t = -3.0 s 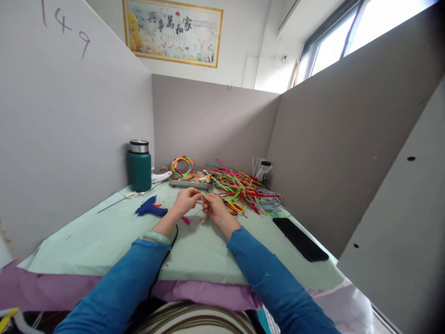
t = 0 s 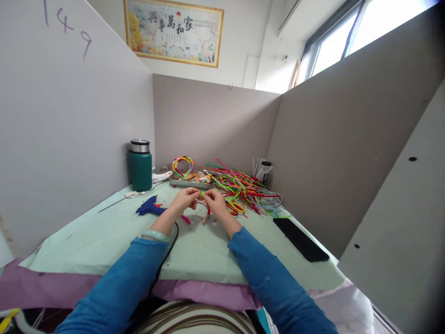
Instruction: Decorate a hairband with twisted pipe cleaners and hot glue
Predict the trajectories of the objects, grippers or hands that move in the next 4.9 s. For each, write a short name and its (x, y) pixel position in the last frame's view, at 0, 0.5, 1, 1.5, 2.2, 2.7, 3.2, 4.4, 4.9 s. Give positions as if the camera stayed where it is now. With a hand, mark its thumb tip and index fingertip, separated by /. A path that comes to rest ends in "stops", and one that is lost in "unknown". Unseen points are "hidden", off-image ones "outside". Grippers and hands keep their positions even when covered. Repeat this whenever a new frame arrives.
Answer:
left hand: (203, 193)/(201, 195) (205, 198)/(201, 197) (204, 197)/(200, 197) (203, 197)/(200, 195) (204, 198)/(201, 201) (203, 204)/(199, 204) (204, 203)/(199, 203) (204, 200)/(199, 199) (204, 199)/(200, 201)
right hand: (204, 196)/(204, 197) (203, 199)/(203, 200) (204, 199)/(204, 200) (203, 198)/(203, 200) (204, 200)/(203, 202) (203, 204)/(202, 207) (203, 204)/(202, 207) (204, 201)/(201, 203) (203, 201)/(202, 202)

